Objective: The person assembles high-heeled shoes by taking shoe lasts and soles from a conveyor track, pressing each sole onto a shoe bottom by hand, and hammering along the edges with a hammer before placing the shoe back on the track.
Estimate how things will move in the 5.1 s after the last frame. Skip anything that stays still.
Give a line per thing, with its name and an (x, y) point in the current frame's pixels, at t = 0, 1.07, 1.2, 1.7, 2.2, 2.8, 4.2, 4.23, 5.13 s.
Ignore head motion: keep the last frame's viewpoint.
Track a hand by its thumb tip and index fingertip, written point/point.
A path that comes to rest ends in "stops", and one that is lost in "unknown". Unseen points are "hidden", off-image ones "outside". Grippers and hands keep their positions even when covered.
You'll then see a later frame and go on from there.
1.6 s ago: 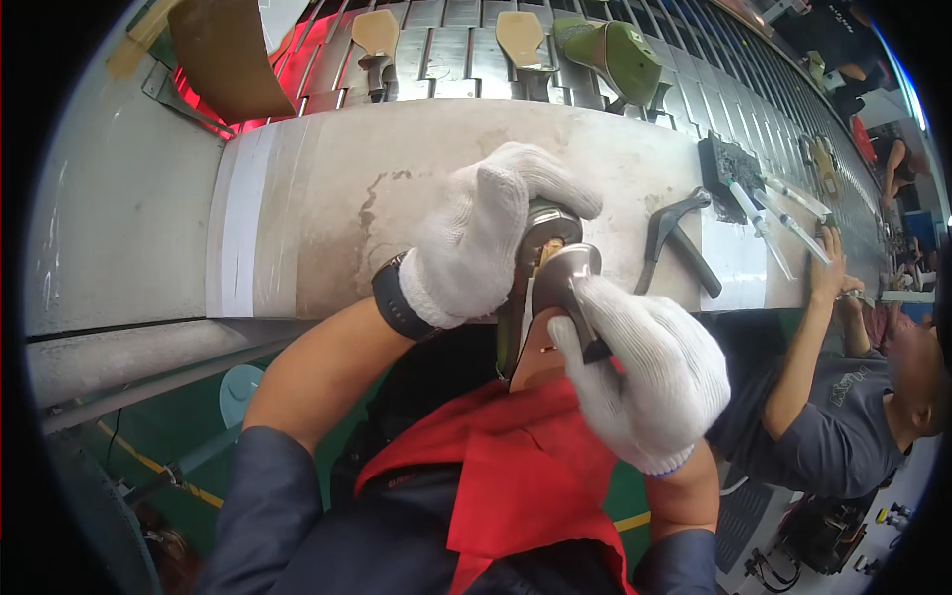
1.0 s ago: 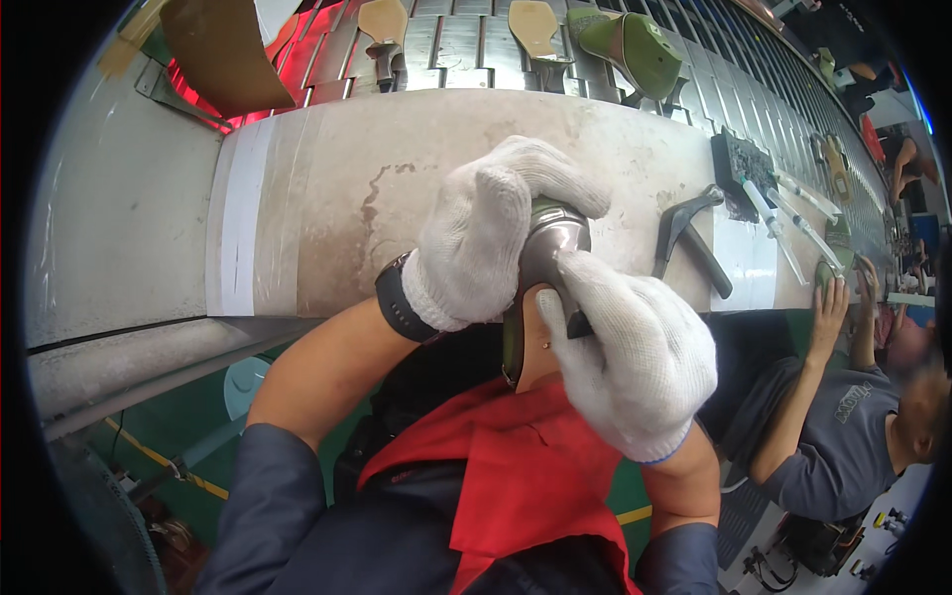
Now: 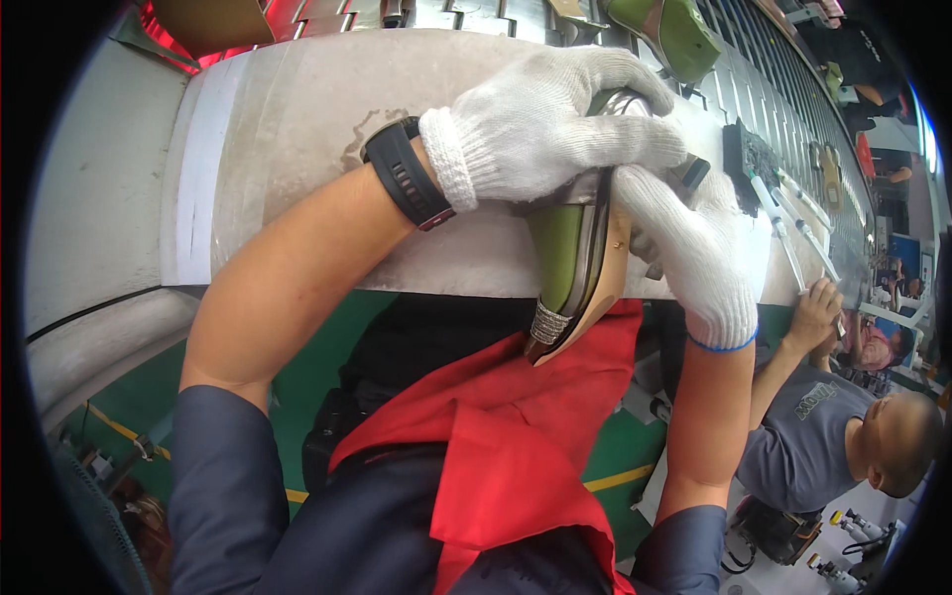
silver high-heeled shoe on green last: (580, 231) (548, 209) (528, 196) (524, 181) (540, 177) (556, 176) (584, 182) (585, 180) (605, 189)
dark cobbler's hammer: (725, 194) (725, 194) (725, 194) (725, 194) (725, 194) (686, 215) (740, 192) (743, 178) (725, 245)
left hand: (658, 134)/(653, 108) (490, 194)/(479, 115) (462, 268)/(441, 220) (494, 232)/(481, 177) (512, 217)/(520, 120) (522, 215)/(536, 114) (550, 235)/(618, 115) (550, 235)/(617, 116) (593, 242)/(607, 128)
right hand: (613, 178)/(612, 175) (582, 253)/(594, 173) (596, 230)/(599, 149) (574, 216)/(575, 197) (605, 219)/(615, 199) (697, 213)/(708, 180) (685, 190)/(684, 154) (693, 176)/(690, 143) (663, 242)/(671, 189)

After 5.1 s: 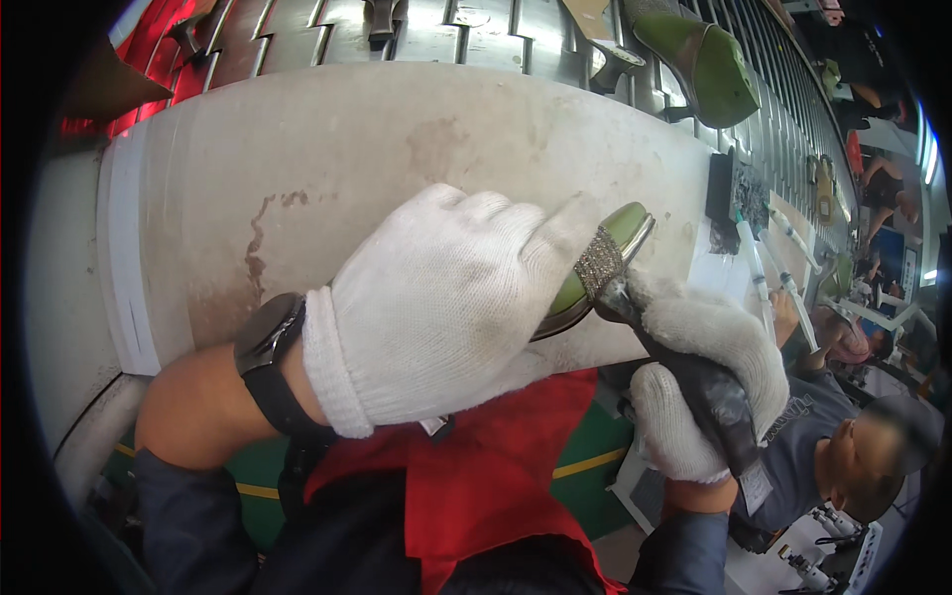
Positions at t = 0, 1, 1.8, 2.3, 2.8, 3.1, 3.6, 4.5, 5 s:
silver high-heeled shoe on green last: (573, 290) (529, 281) (535, 287) (539, 261) (621, 450) (662, 452) (435, 427) (388, 303) (382, 295)
dark cobbler's hammer: (699, 384) (537, 441) (570, 417) (721, 276) (701, 359) (699, 593) (702, 564) (559, 431) (595, 464)
left hand: (555, 345)/(583, 212) (541, 265)/(547, 218) (564, 260)/(563, 215) (546, 307)/(552, 210) (631, 448)/(796, 375) (657, 442)/(806, 414) (547, 476)/(631, 475) (432, 386)/(441, 392) (430, 389)/(442, 393)
right hand: (632, 365)/(651, 316) (475, 426)/(501, 390) (508, 406)/(524, 371) (693, 234)/(680, 208) (674, 325)/(671, 290) outside/(711, 570) outside/(696, 536) (557, 440)/(535, 394) (529, 477)/(526, 441)

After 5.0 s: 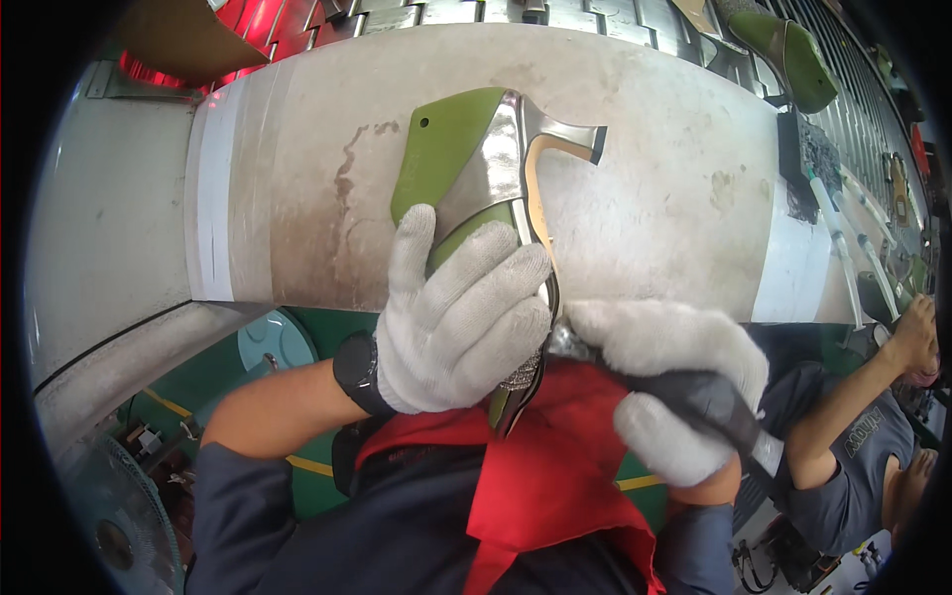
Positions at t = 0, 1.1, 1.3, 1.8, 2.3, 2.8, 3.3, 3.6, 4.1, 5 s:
silver high-heeled shoe on green last: (483, 208) (496, 222) (497, 233) (493, 214) (514, 270) (505, 255) (527, 288) (519, 276) (472, 136) outside
dark cobbler's hammer: (684, 394) (679, 394) (703, 307) (660, 182) (677, 199) (669, 196) (769, 412) (771, 376) (698, 197) (716, 194)
tan sole with heel: (696, 21) (696, 21) (696, 21) (696, 21) (696, 21) (696, 21) (696, 21) (696, 21) (696, 21) outside
left hand: (520, 314)/(534, 301) (527, 317)/(516, 325) (530, 326)/(524, 334) (501, 317)/(521, 285) (483, 330)/(528, 109) (472, 306)/(530, 105) (498, 333)/(581, 252) (497, 319)/(566, 242) (447, 142)/(470, 12) (594, 133)/(578, 109)
right hand: (614, 400)/(617, 344) (618, 394)/(633, 332) (629, 315)/(624, 266) (696, 119)/(632, 112) (719, 105)/(662, 125) (679, 104)/(633, 132) (820, 422)/(787, 357) (849, 394)/(779, 334) (684, 245)/(725, 148) (693, 9)/outside

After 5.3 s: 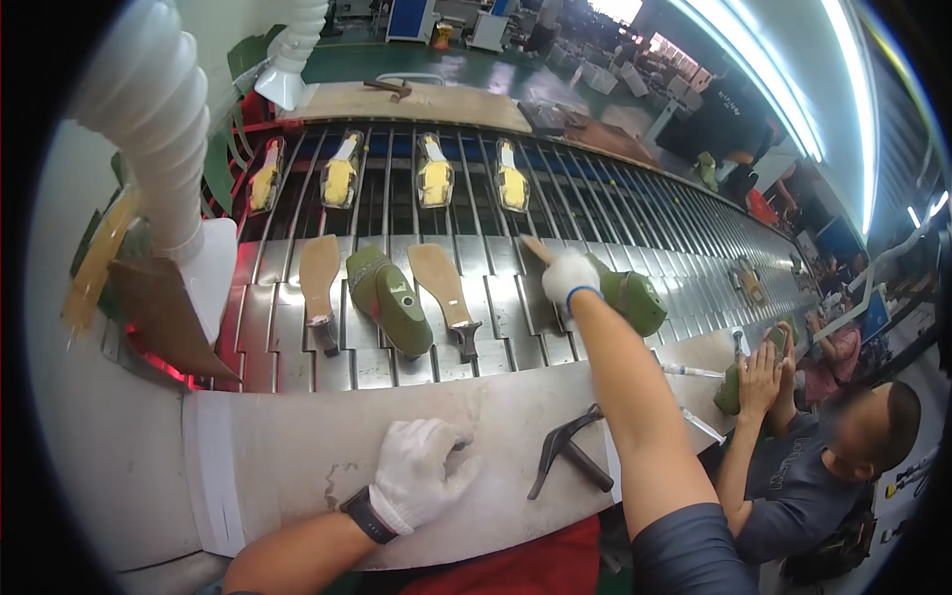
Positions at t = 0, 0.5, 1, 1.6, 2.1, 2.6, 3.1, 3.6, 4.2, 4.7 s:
tan sole with heel: (538, 251) (503, 164) (546, 147) (487, 487) (434, 457) (459, 468) (511, 539) outside outside outside
green last with silver upper: (510, 177) (510, 177) (524, 171) (304, 484) (309, 494) (320, 513) (379, 500) (424, 577) outside outside
left hand: (474, 452)/(464, 442) (473, 476)/(468, 442) (453, 471)/(449, 444) (344, 506)/(320, 468) (306, 504)/(301, 462) (285, 510)/(298, 457) (337, 501)/(356, 428) outside/(445, 540) outside/(463, 572) outside
right hand: (556, 267)/(566, 262) (498, 190)/(527, 170) (532, 177)/(555, 175) (475, 472)/(448, 464) (445, 459)/(442, 480) (508, 519)/(515, 503) (513, 563)/(496, 545) outside outside outside

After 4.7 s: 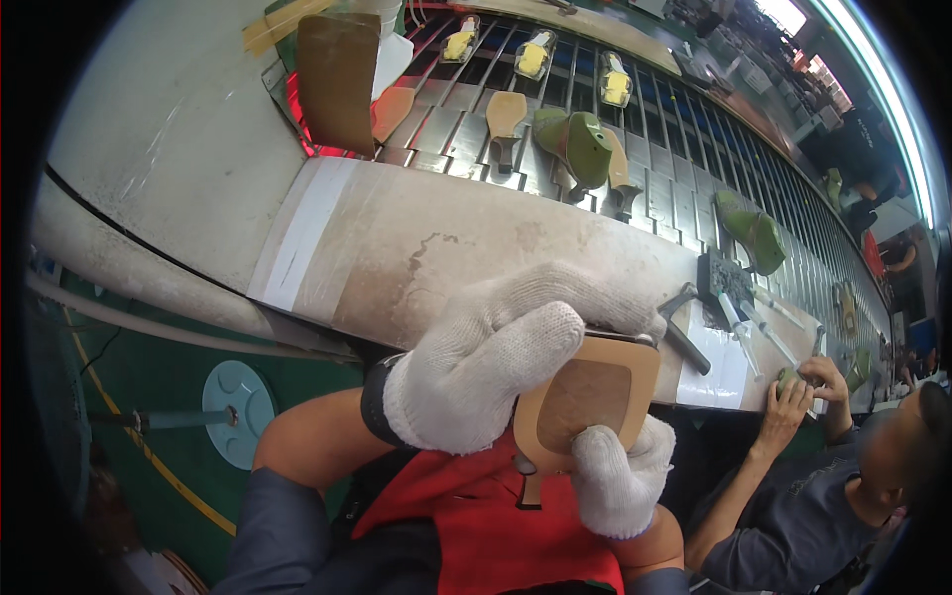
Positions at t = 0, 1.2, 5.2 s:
tan sole with heel: (583, 405) (626, 314) (457, 363)
green last with silver upper: (595, 336) (573, 285) (448, 313)
left hand: (585, 328)/(634, 318) (602, 335)/(603, 210) (399, 248)/(505, 279)
right hand: (577, 429)/(542, 415) (640, 333)/(602, 304) (476, 371)/(469, 323)

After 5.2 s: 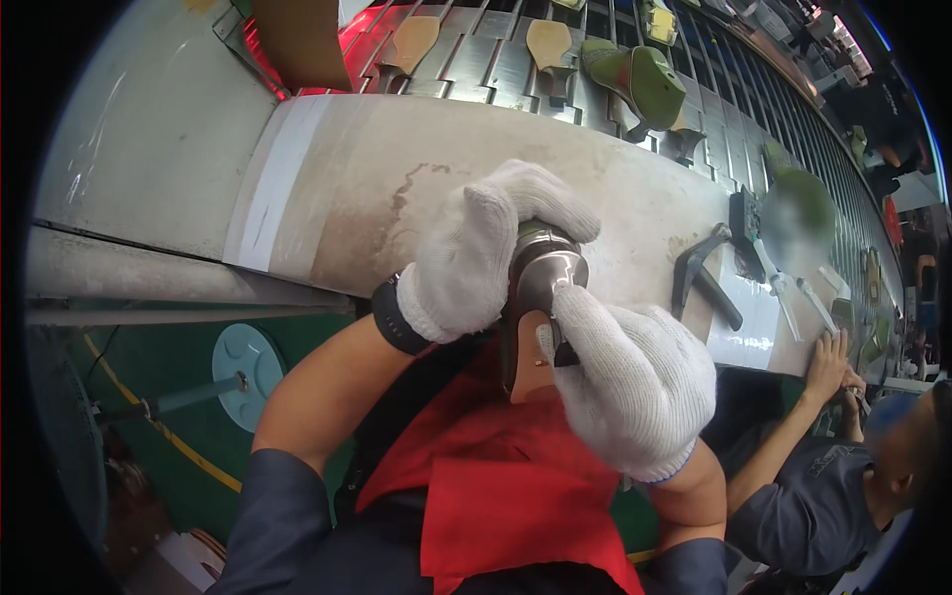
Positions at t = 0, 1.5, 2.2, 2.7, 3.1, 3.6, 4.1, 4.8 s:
tan sole with heel: (538, 339) (594, 309) (598, 314) (598, 287) (541, 291) (522, 287) (523, 281) (544, 273)
green last with silver upper: (524, 275) (556, 297) (564, 296) (553, 295) (541, 249) (526, 235) (532, 223) (543, 227)
left hand: (472, 194)/(577, 227) (639, 168)/(640, 178) (636, 166)/(637, 174) (630, 162)/(632, 170) (493, 263)/(480, 195) (487, 291)/(488, 250) (500, 275)/(495, 247) (526, 263)/(518, 196)
right hand: (554, 344)/(558, 290) (613, 243)/(629, 197) (582, 237)/(598, 204) (563, 280)/(581, 217) (561, 314)/(576, 222) (559, 283)/(558, 259) (563, 265)/(570, 244) (600, 241)/(608, 179)

